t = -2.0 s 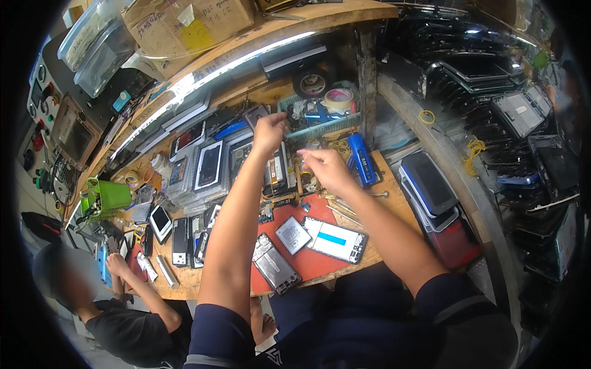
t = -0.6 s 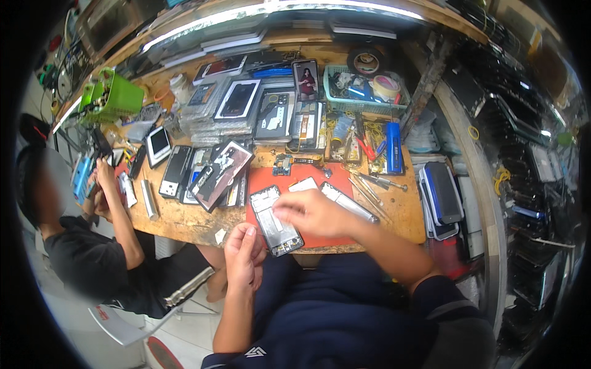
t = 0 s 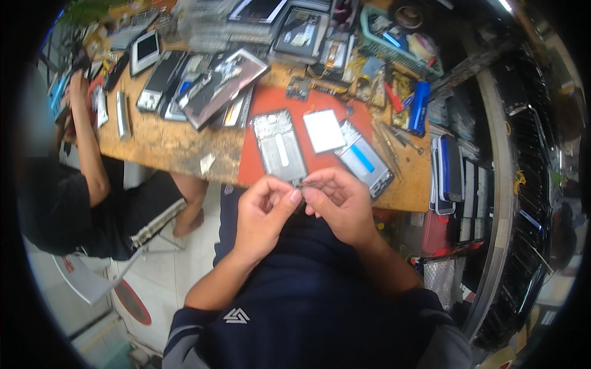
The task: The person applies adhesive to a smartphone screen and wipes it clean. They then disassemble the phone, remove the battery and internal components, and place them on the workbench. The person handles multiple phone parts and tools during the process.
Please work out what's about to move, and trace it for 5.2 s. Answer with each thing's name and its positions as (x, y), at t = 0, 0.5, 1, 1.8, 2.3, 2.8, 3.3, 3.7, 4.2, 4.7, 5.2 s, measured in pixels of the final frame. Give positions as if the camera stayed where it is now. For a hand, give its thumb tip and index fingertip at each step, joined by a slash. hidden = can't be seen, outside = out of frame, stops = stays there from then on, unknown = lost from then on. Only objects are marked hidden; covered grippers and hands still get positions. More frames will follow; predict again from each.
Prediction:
thin adhesive tape strip: (301, 188) (285, 197) (285, 201) (287, 199) (261, 192) (244, 192) (273, 246) hidden hidden hidden hidden
left hand: (295, 193)/(293, 193) (275, 204)/(278, 199) (280, 206)/(280, 203) (286, 205)/(284, 202) (252, 197)/(249, 194) (235, 193)/(233, 195) (256, 237)/(257, 237) (171, 136)/(157, 138) (249, 197)/(244, 184) (243, 178)/(285, 169) (281, 200)/(285, 198)
right hand: (307, 192)/(306, 189) (289, 192)/(290, 193) (287, 197)/(288, 194) (288, 202)/(286, 193) (319, 157)/(317, 151) (306, 168)/(304, 160) (307, 175)/(299, 151) (312, 199)/(303, 176) (311, 187)/(305, 172) (307, 204)/(306, 194) (321, 184)/(321, 185)

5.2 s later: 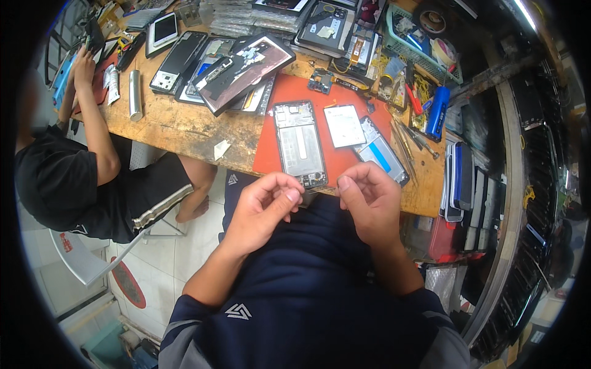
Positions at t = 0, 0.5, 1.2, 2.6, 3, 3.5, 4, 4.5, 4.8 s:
thin adhesive tape strip: (319, 190) (317, 197) (310, 200) (298, 152) (289, 161) (289, 157) (289, 152) stops
left hand: (296, 193)/(300, 191) (304, 203)/(305, 199) (302, 207)/(299, 203) (223, 206)/(225, 203) (266, 201)/(260, 194) (270, 195)/(268, 188) (268, 194)/(267, 188) (273, 192)/(271, 186) (276, 186)/(275, 179)
right hand: (339, 180)/(339, 181) (331, 187)/(332, 186) (315, 199)/(313, 186) (307, 156)/(305, 150) (299, 174)/(298, 165) (299, 173)/(294, 145) (297, 155)/(289, 140) (292, 143)/(296, 137) (292, 142)/(297, 135)

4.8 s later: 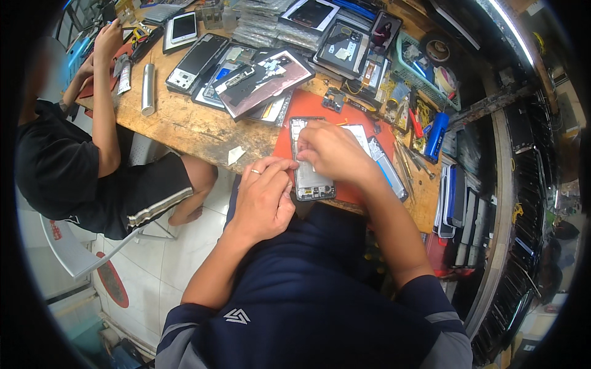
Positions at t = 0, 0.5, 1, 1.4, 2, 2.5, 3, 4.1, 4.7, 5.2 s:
white paper scrap: (235, 155) (235, 155) (235, 155) (235, 155) (235, 155) (235, 155) hidden (231, 156) (215, 184) hidden
thin adhesive tape strip: (299, 161) (297, 161) (306, 185) hidden hidden hidden (309, 197) (234, 188) hidden hidden
left hand: (285, 195)/(285, 189) (293, 183)/(288, 181) (295, 190)/(287, 190) (282, 185)/(282, 172) (282, 188)/(286, 181) (298, 195)/(299, 188) (298, 202)/(298, 198) (221, 184)/(225, 182) (209, 190)/(207, 185) (190, 112)/(186, 104)
right hand: (302, 155)/(306, 148) (301, 154)/(306, 147) (319, 184)/(323, 178) (332, 161)/(334, 155) (325, 152)/(327, 149) (327, 160)/(330, 155) (317, 198)/(320, 192) (245, 159)/(243, 152) (247, 224)/(248, 215) (363, 185)/(370, 178)

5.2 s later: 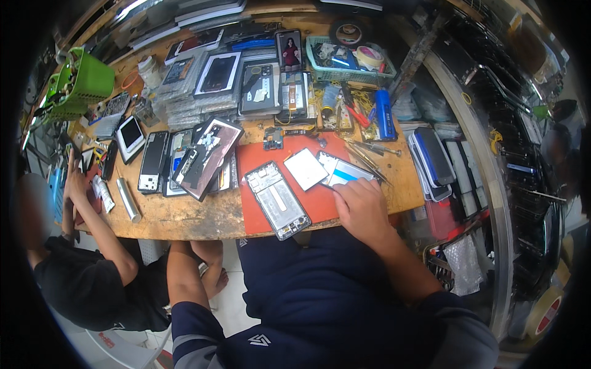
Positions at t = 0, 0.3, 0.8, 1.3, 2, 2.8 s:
white phone battery: (306, 169) (304, 168) (293, 197) (240, 257) (285, 236) (277, 204)
left hand: (174, 199)/(167, 193) (174, 198)/(168, 191) (172, 250)/(165, 246) (244, 259)/(238, 249) (264, 255)/(269, 256) (284, 244)/(248, 207)
right hand: (334, 197)/(337, 188) (309, 176)/(320, 161) (302, 195)/(298, 195) (321, 239)/(318, 236) (301, 239)/(302, 234) (289, 204)/(291, 195)

